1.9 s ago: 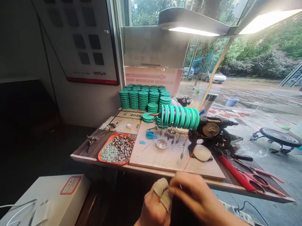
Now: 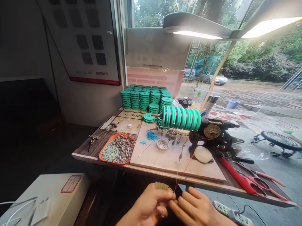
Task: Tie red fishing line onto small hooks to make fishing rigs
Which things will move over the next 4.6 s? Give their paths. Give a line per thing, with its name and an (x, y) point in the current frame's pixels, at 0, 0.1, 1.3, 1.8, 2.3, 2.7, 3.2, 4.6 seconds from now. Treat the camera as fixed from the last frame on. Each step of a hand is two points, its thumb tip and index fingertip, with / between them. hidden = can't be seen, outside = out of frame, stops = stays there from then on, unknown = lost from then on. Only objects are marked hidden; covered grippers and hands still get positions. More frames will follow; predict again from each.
red fishing line: (183, 174) (185, 174) (188, 173) (191, 175) stops
thin rig line with gray sinker and metal end: (181, 156) (184, 158) (180, 157) (184, 159) (190, 161) (188, 160) (183, 159) (184, 156)
left hand: (176, 196)/(169, 196) (177, 198)/(168, 196) (181, 198)/(174, 200) (187, 201)/(181, 203) (185, 203)/(182, 201) (183, 202)/(181, 200) (185, 204)/(180, 200) (184, 200)/(183, 204)

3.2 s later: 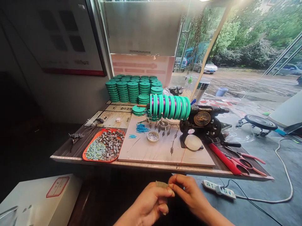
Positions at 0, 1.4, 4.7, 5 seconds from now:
left hand: (173, 196)/(169, 194) (172, 194)/(171, 197) (172, 202)/(170, 195) (176, 199)/(172, 202)
right hand: (170, 185)/(170, 192) (182, 195)/(177, 197) (171, 193)/(180, 198) (169, 193)/(173, 195)

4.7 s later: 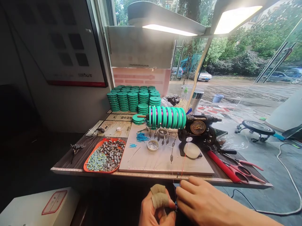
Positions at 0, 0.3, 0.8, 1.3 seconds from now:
left hand: (175, 214)/(172, 206) (178, 210)/(175, 213) (172, 221)/(172, 209) (168, 221)/(172, 209)
right hand: (174, 204)/(183, 208) (172, 203)/(176, 205) (171, 201)/(171, 209) (172, 199)/(175, 207)

